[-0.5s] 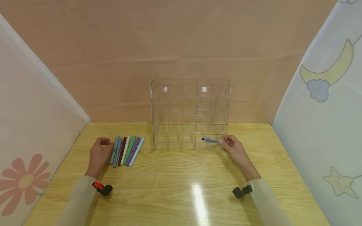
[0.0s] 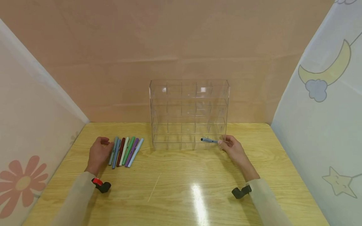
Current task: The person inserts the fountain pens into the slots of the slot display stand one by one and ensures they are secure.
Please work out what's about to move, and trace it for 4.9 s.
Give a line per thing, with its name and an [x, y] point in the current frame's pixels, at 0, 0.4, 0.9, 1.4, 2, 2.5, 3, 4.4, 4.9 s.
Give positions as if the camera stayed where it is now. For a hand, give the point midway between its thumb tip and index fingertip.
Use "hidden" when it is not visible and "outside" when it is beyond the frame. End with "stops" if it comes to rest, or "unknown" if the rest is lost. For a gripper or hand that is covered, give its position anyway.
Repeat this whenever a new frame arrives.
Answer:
gray-green fountain pen: [113, 152] [113, 152] [113, 152] [111, 151] [105, 152] [102, 149] [104, 144] [118, 132] [124, 129]
left hand: [110, 142] [111, 142] [112, 141] [111, 141] [105, 142] [104, 139] [103, 135] [117, 124] [123, 123]

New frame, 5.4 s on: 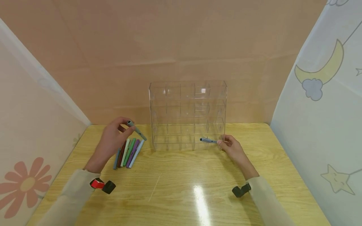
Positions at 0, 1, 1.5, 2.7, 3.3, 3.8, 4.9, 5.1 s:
gray-green fountain pen: [137, 131] [156, 130] [165, 133] [185, 136] [191, 140] [195, 141] stops
left hand: [134, 127] [152, 129] [162, 133] [183, 138] [190, 141] [194, 142] [190, 141] [190, 141]

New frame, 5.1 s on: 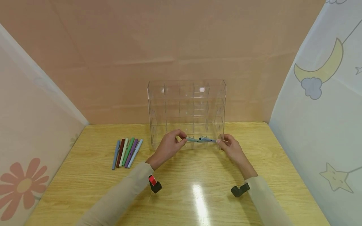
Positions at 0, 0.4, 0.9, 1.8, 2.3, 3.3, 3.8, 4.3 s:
left hand: [190, 141] [189, 140] [181, 136] [160, 135] [141, 133] [119, 135] [116, 137] [116, 139]

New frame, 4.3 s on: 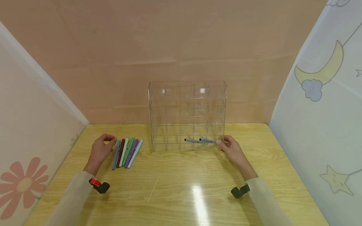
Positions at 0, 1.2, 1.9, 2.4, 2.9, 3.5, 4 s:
slate-blue fountain pen: [116, 155] [116, 155] [116, 155] [115, 155] [109, 156] stops

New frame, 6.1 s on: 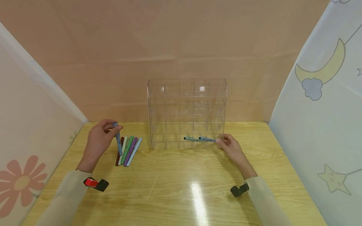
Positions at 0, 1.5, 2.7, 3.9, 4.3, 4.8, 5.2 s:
slate-blue fountain pen: [118, 139] [141, 132] [159, 132] [171, 137] [175, 139] [178, 140] [180, 140]
left hand: [119, 125] [137, 127] [154, 132] [167, 137] [171, 138] [174, 140] [177, 140]

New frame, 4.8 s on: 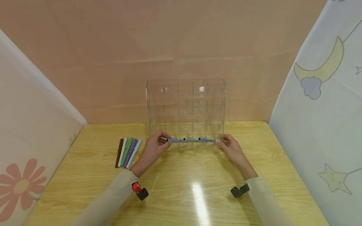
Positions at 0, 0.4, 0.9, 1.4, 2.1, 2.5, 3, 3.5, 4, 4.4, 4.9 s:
left hand: [173, 141] [176, 141] [177, 142] [177, 142] [169, 140] [162, 139] [150, 140] [135, 142] [122, 144] [118, 143] [116, 144]

